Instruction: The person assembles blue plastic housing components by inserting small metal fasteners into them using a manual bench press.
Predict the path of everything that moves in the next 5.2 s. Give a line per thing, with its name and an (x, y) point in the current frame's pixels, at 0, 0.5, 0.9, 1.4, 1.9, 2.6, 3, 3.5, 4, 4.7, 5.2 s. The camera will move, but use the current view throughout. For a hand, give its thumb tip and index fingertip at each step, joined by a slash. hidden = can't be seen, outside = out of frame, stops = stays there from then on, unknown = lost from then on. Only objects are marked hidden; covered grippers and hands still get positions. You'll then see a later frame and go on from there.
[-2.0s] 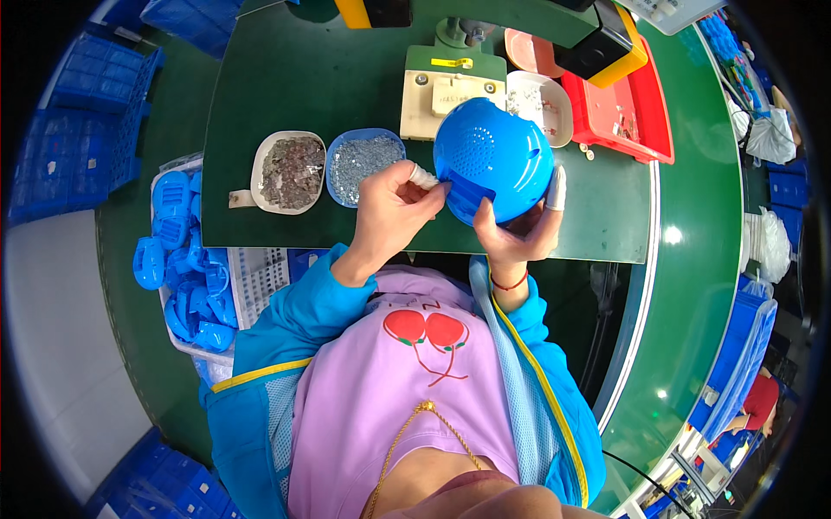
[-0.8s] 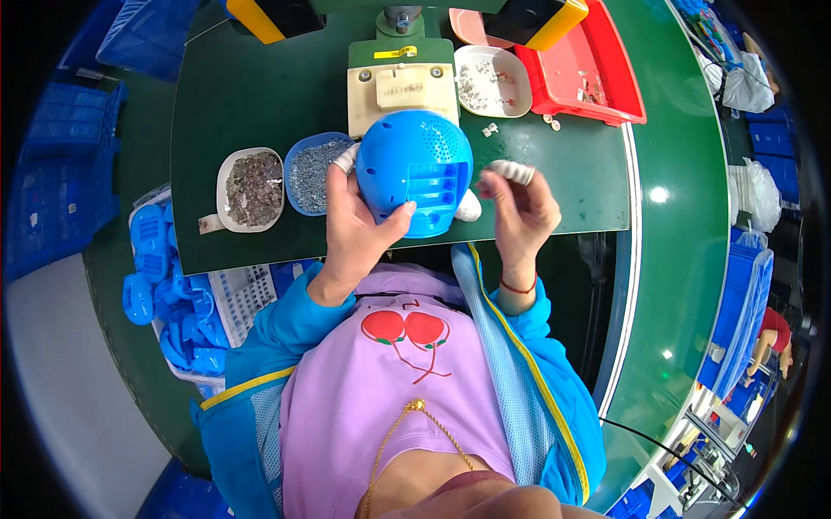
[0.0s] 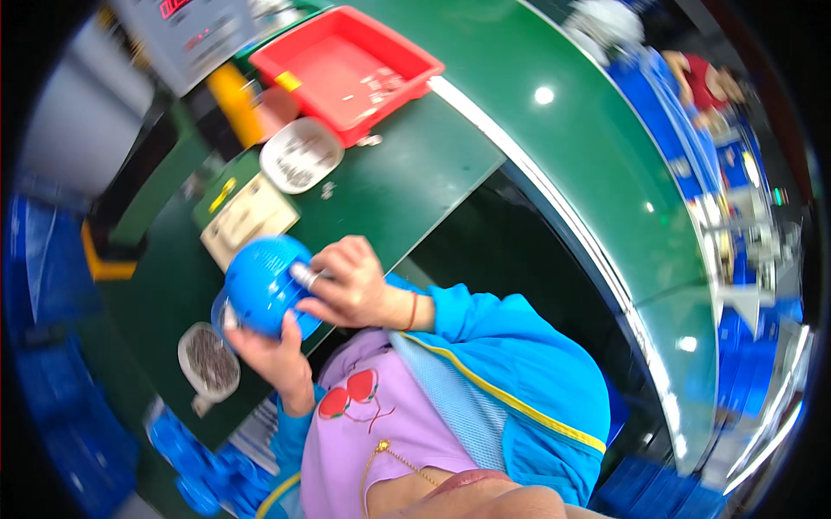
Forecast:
blue plastic housing: (273, 285) (164, 311) (168, 240) (143, 208) (135, 223) stops
blue plastic housing: (197, 493) (197, 493) (197, 493) (197, 493) (197, 493) (133, 386) (147, 292) stops
left hand: (291, 312)/(234, 295) (160, 338)/(146, 329) (158, 251)/(161, 256) (126, 219)/(129, 224) (225, 492)/(203, 516) (165, 391)/(131, 387) (174, 297)/(127, 278) (178, 436)/(173, 445) (178, 441)/(172, 453) (185, 458)/(179, 458) (181, 461)/(185, 464)
right hand: (304, 305)/(301, 269) (384, 193)/(384, 173) (377, 203)/(382, 185) (364, 233)/(358, 217) (270, 351)/(253, 353) (274, 374)/(255, 372) (281, 361)/(264, 360) (278, 367)/(262, 366) (279, 366)/(263, 365) (274, 383)/(259, 381) (276, 382)/(260, 379)

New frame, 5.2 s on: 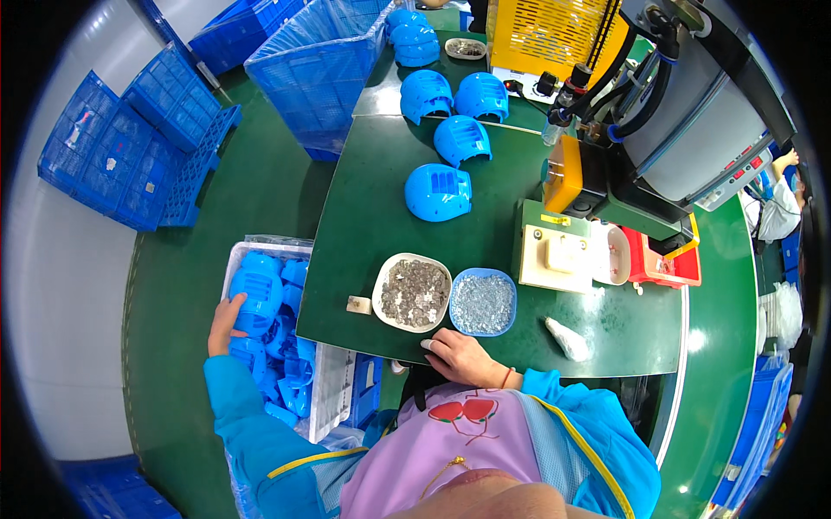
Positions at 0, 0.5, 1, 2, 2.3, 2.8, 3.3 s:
nested pair of blue housings: (256, 292) (347, 205) (400, 214) stops
blue plastic housing: hidden hidden hidden (268, 297) (296, 279) (280, 246) (470, 202)
left hand: (246, 297)/(236, 298) (319, 204)/(326, 201) (394, 193)/(377, 202) (258, 311)/(234, 284) (304, 289)/(277, 275) (258, 252)/(245, 234) (460, 177)/(433, 152)

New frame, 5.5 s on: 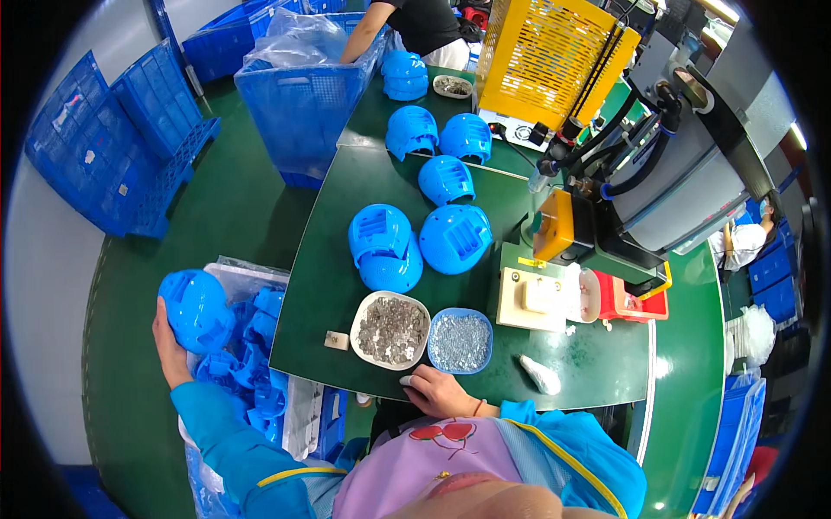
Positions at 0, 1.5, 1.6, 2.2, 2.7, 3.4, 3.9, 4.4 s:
blue plastic housing: (196, 310) (390, 350) (456, 401) (554, 393) (536, 381) (526, 372) (511, 376) (497, 376)
left hand: (157, 298)/(175, 290) (383, 328)/(381, 296) (456, 383)/(454, 354) (479, 363)/(473, 331) (479, 377)/(471, 328) (454, 309)/(453, 306) (451, 314)/(450, 313) (492, 351)/(493, 345)
right hand: (410, 392)/(407, 382) (444, 341)/(428, 265) (475, 396)/(440, 337) (569, 390)/(568, 377) (556, 377)/(554, 366) (546, 368)/(543, 357) (534, 370)/(531, 365) (518, 379)/(520, 355)

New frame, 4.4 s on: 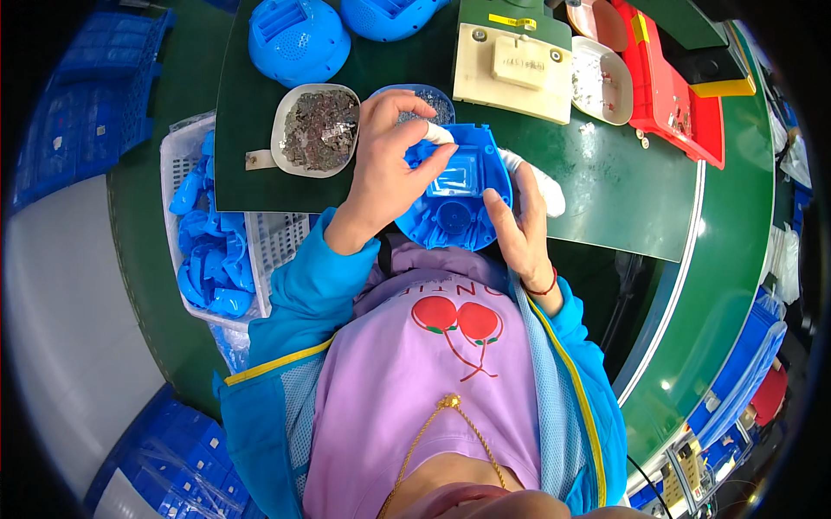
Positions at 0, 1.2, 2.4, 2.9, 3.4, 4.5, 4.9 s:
blue plastic housing: (453, 188) (462, 197) (464, 210) (465, 209) (483, 206) (489, 196) (538, 75)
white cone-shaped squeeze bag: (545, 189) (545, 189) (545, 189) (545, 189) (560, 223) (551, 197) (548, 191)
left hand: (445, 151)/(442, 141) (454, 154)/(448, 135) (466, 168)/(465, 150) (429, 160)/(441, 152) (456, 180)/(456, 159) (442, 150)/(453, 157) (479, 23)/(486, 39)
right hand: (487, 195)/(495, 158) (485, 219)/(510, 171) (494, 228)/(514, 181) (534, 214)/(541, 171) (549, 234)/(580, 207) (548, 204)/(563, 172) (595, 101)/(585, 89)

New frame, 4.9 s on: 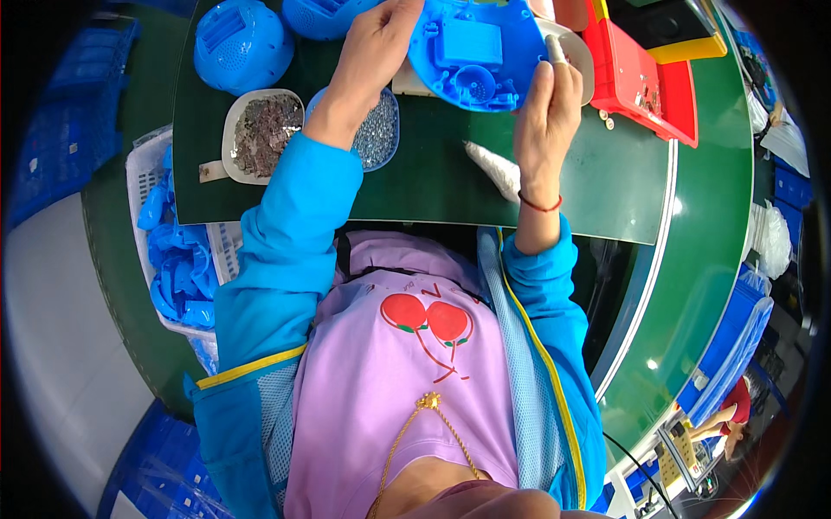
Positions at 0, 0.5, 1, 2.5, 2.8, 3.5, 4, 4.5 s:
blue plastic housing: (476, 49) (465, 47) (465, 47) (469, 163) (490, 141) (455, 158) (457, 165) (464, 158)
left hand: (415, 4)/(427, 21) outside outside (415, 212)/(446, 163) (295, 156)/(267, 127) (267, 140)/(270, 123) (277, 140)/(276, 124) (277, 137)/(277, 123)
right hand: (545, 73)/(536, 63) (579, 66)/(570, 52) (662, 41)/(692, 48) (524, 129)/(508, 111) (527, 132)/(517, 113) (502, 137)/(497, 118) (498, 150)/(497, 122) unknown

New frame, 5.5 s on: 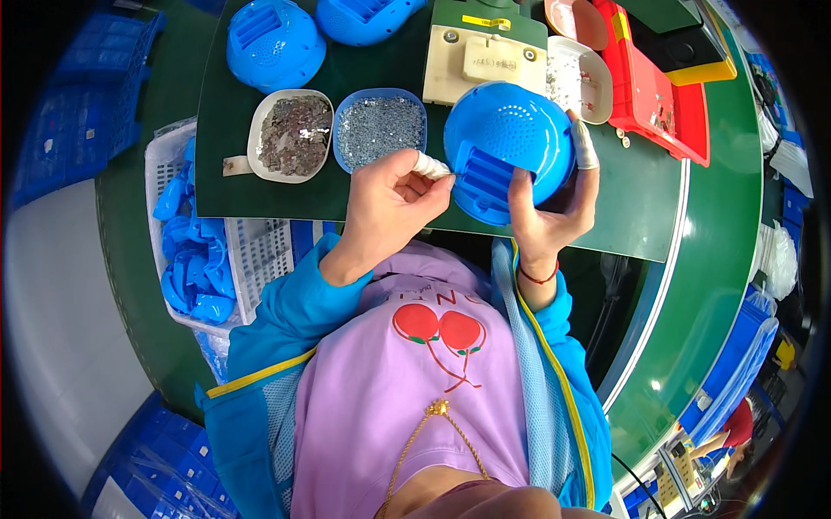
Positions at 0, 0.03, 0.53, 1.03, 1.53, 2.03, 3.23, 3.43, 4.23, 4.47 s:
blue plastic housing: (509, 152) (509, 152) (500, 165) (466, 170) (469, 169) (471, 162) outside outside outside outside
small metal spring contact: hidden hidden hidden hidden (554, 156) (522, 169) hidden hidden hidden hidden
left hand: (451, 186)/(445, 179) (453, 185)/(445, 180) (457, 190)/(437, 116) (433, 185)/(420, 131) (448, 189)/(421, 128) (481, 210)/(422, 129) outside outside outside outside
right hand: (519, 162)/(578, 123) (517, 164)/(580, 124) (506, 179)/(560, 134) (561, 141)/(562, 134) (562, 161)/(569, 153) (523, 185)/(536, 175) (460, 199)/(462, 176) (463, 196)/(465, 174) (451, 202)/(462, 176) (450, 201)/(461, 173)

